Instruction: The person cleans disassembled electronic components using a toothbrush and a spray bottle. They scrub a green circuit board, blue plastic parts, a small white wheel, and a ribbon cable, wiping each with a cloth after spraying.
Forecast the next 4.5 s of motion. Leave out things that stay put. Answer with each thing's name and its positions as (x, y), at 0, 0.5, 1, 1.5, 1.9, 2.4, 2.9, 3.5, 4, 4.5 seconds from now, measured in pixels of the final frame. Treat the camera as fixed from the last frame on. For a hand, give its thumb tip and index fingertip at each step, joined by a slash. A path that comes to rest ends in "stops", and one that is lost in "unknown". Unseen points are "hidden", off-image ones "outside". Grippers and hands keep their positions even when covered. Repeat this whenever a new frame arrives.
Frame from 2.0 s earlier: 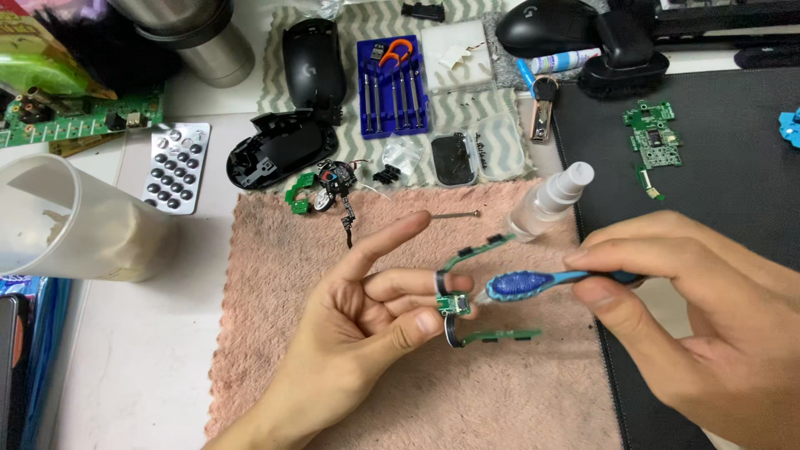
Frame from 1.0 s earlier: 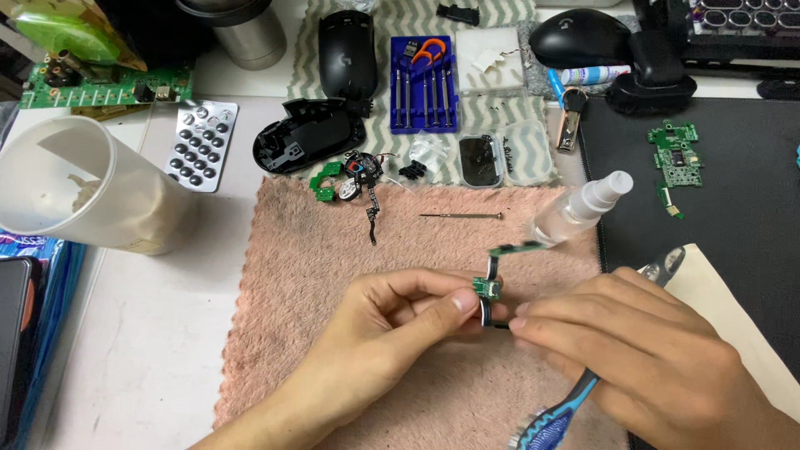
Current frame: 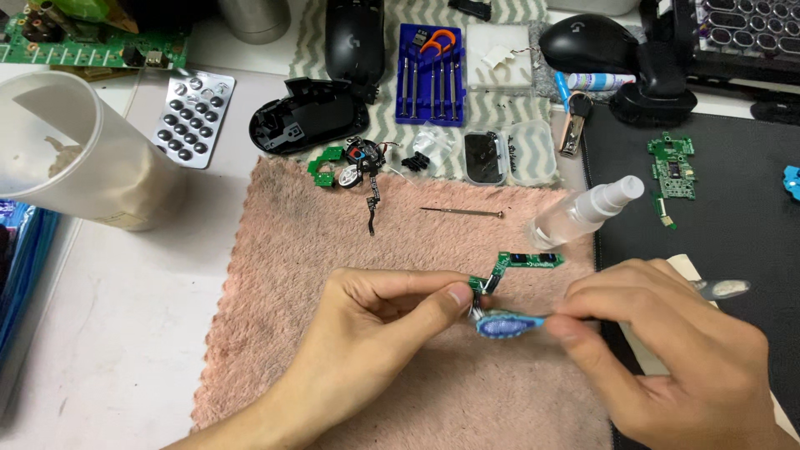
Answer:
blue and gray toothbrush: (605, 312) (615, 311) (612, 301) (606, 308) (613, 305) (616, 304) (612, 308) (587, 323) (592, 321) (574, 369)
green circuit board with two ribbon cable arms: (481, 288) (479, 275) (488, 311) (481, 312) (477, 301) (487, 298) (484, 303) (473, 287) (470, 278) (421, 224)
left hand: (467, 297)/(480, 283) (456, 282)/(477, 269) (488, 355)/(463, 227) (480, 343)/(459, 236) (477, 330)/(458, 230) (477, 324)/(466, 235) (463, 317)/(453, 243) (451, 299)/(437, 243) (449, 288)/(437, 235) (397, 251)/(389, 191)
right hand: (549, 316)/(565, 316) (546, 322)/(562, 316) (567, 291)/(576, 297) (543, 317)/(554, 315) (565, 300)/(573, 304) (566, 308)/(574, 302) (545, 316)/(557, 319) (510, 334)/(527, 332) (517, 331)/(534, 332) (533, 396)/(533, 381)

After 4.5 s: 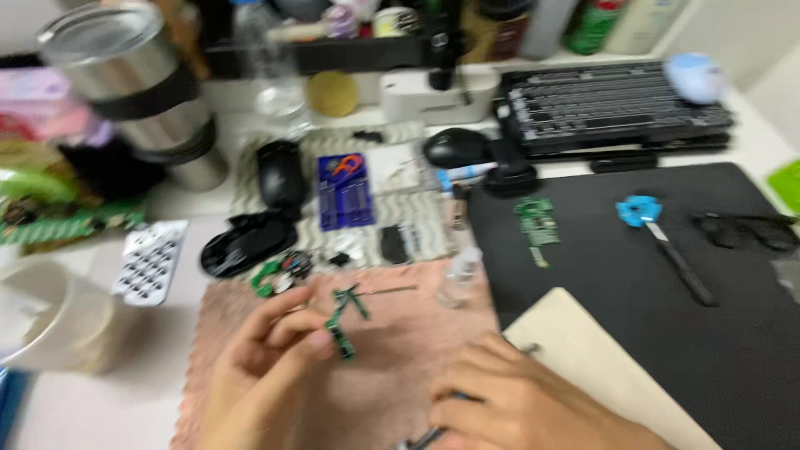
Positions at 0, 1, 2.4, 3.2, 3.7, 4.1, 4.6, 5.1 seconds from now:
blue and gray toothbrush: (460, 402) hidden hidden hidden hidden (470, 384) stops
green circuit board with two ribbon cable arms: (340, 312) (691, 419) hidden hidden hidden (587, 387) (543, 421) (537, 430)
beige wiping cloth: (581, 363) (636, 417) (603, 386) (626, 403) (650, 402) (576, 420) (534, 446) (530, 449)
left hand: (322, 339)/(311, 291) (676, 412)/(664, 368) (550, 335)/(548, 333) (624, 387)/(635, 347) (648, 407)/(666, 398) outside/(577, 390) outside outside/(517, 449)
right hand: (431, 433)/(435, 421) outside (670, 429)/(664, 400) (662, 418)/(673, 366) (680, 426)/(709, 364) (626, 439)/(590, 389) (566, 443)/(540, 434) outside/(549, 427)

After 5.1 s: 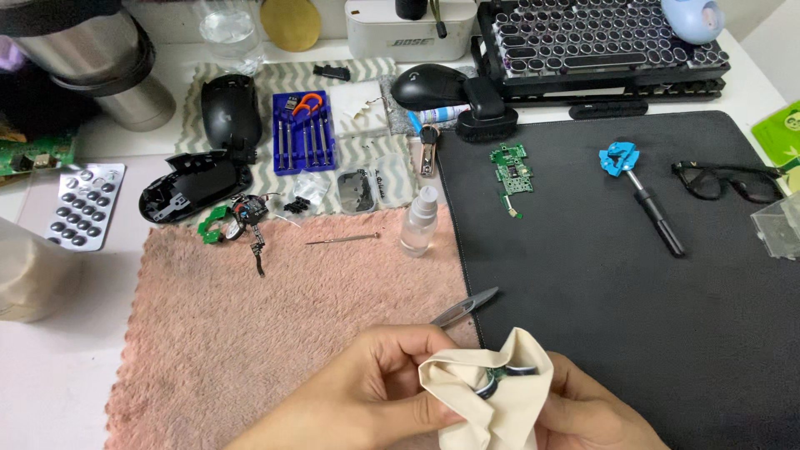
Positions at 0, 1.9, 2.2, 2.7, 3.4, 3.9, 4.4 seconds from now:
green circuit board with two ribbon cable arms: (496, 374) (508, 367) (500, 386) hidden hidden (451, 356) (459, 358)
beige wiping cloth: (489, 391) (514, 394) (533, 405) (507, 416) (486, 399) (482, 388) (487, 367)
left hand: (467, 408)/(467, 391) (467, 423)/(499, 372) (479, 400)/(500, 385) (480, 434)/(500, 376) (454, 395)/(488, 390) (445, 361)/(447, 393) (449, 366)/(464, 383)
right hand: (532, 392)/(512, 371) (566, 384)/(536, 353) (547, 371)/(500, 359) (518, 363)/(494, 356) (514, 381)/(499, 345) (508, 374)/(510, 362) (573, 344)/(568, 341)

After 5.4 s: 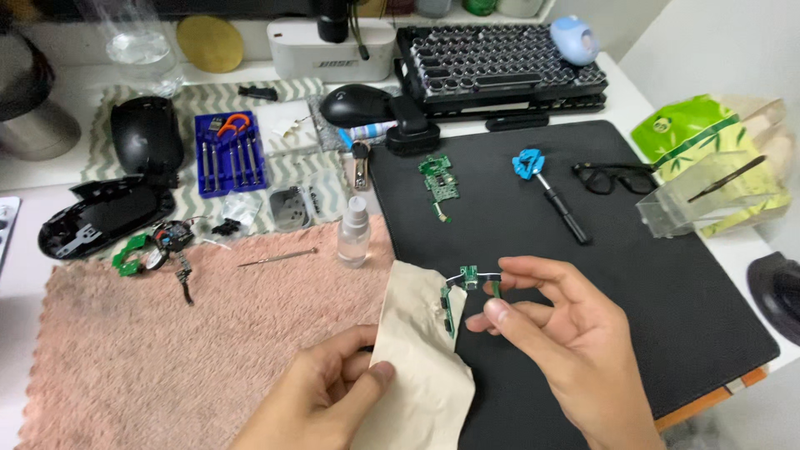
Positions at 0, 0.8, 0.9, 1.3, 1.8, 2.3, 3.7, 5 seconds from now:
green circuit board with two ribbon cable arms: (469, 278) (423, 324) (424, 326) (428, 332) (431, 327) (490, 170) (469, 157) (469, 157)
beige wiping cloth: (419, 365) (405, 383) (405, 383) (405, 383) (405, 383) (416, 350) (358, 430) (322, 426)
left hand: (392, 366)/(414, 340) (401, 360)/(401, 340) (400, 361)/(403, 348) (402, 370)/(405, 353) (400, 357)/(409, 347) (399, 361)/(408, 341) outside/(332, 438) (290, 435)/(284, 437)
right hand: (497, 312)/(499, 269) (448, 367)/(448, 331) (451, 365)/(449, 331) (456, 366)/(452, 333) (463, 358)/(455, 322) (502, 170)/(501, 165) (385, 445)/(364, 411) (514, 201)/(512, 179)

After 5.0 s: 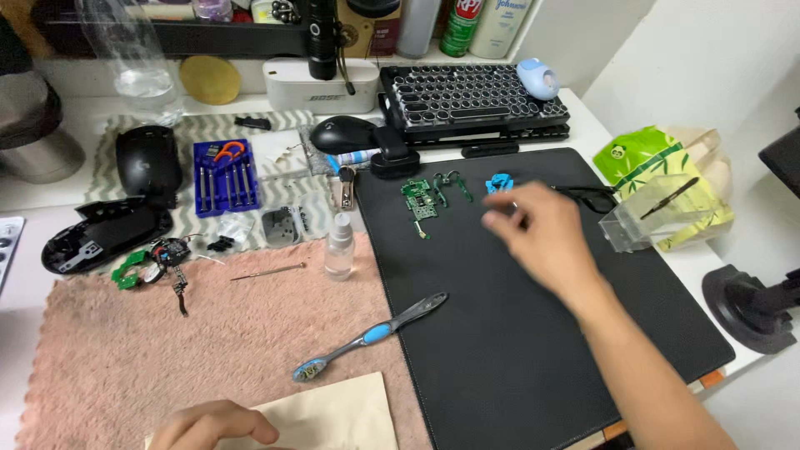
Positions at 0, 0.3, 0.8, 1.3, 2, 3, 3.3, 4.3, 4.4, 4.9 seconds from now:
blue and gray toothbrush: (374, 334) (374, 334) (374, 334) (374, 334) (374, 334) (381, 335) (387, 334) (409, 309) (420, 304) (386, 329)
blue plastic bracket: (500, 183) (501, 189) (502, 188) (496, 204) outside outside outside (251, 354) (250, 348) (270, 343)
blue plastic bracket: (499, 188) (501, 194) (502, 193) (501, 209) (307, 412) (323, 332) stops
left hand: (282, 441)/(276, 443) (297, 425)/outside outside outside/(319, 442) outside/(219, 449) outside outside (274, 399)/(262, 349) (270, 398)/(259, 364) (276, 388)/(265, 331)
right hand: (487, 222)/(484, 202) (501, 208)/(490, 174) (503, 202)/(491, 178) (490, 219)/(493, 199) (306, 417)/(294, 418) (347, 352)/(343, 341) (367, 357)/(349, 333) (385, 316)/(379, 294) (390, 310)/(387, 292) (347, 328)/(347, 318)

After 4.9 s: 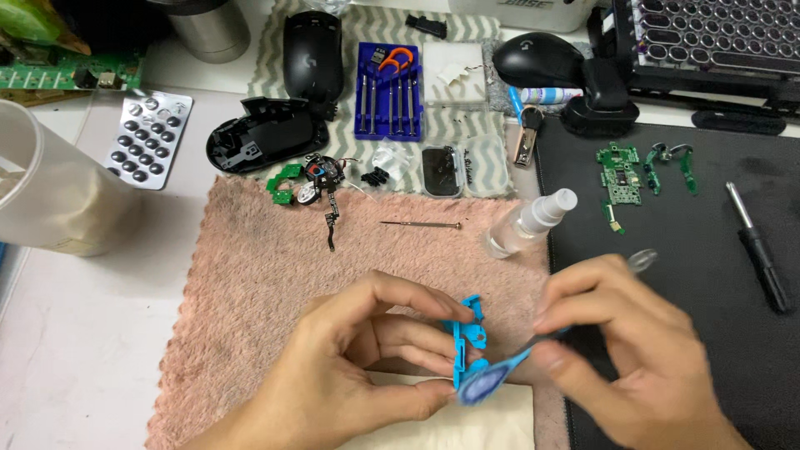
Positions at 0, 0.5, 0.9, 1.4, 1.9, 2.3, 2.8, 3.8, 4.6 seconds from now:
blue and gray toothbrush: (550, 335) (582, 314) (565, 333) (564, 340) (574, 331) (595, 305) (605, 298) (564, 329) (624, 287)
blue plastic bracket: (465, 354) (462, 354) (468, 356) (483, 368) (490, 400) (485, 375) (469, 369) hidden hidden
left hand: (453, 404)/(447, 323) (455, 400)/(440, 299) (456, 403)/(433, 296) (467, 428)/(450, 289) (470, 436)/(477, 284) (465, 418)/(463, 267) (468, 429)/(451, 261) (466, 410)/(446, 258) outside
right hand: (537, 343)/(537, 328) (552, 334)/(563, 318) (554, 343)/(565, 325) (559, 351)/(567, 328) (577, 345)/(581, 319) (579, 322)/(590, 312) (575, 312)/(586, 303) (546, 337)/(558, 324) (611, 295)/(623, 296)

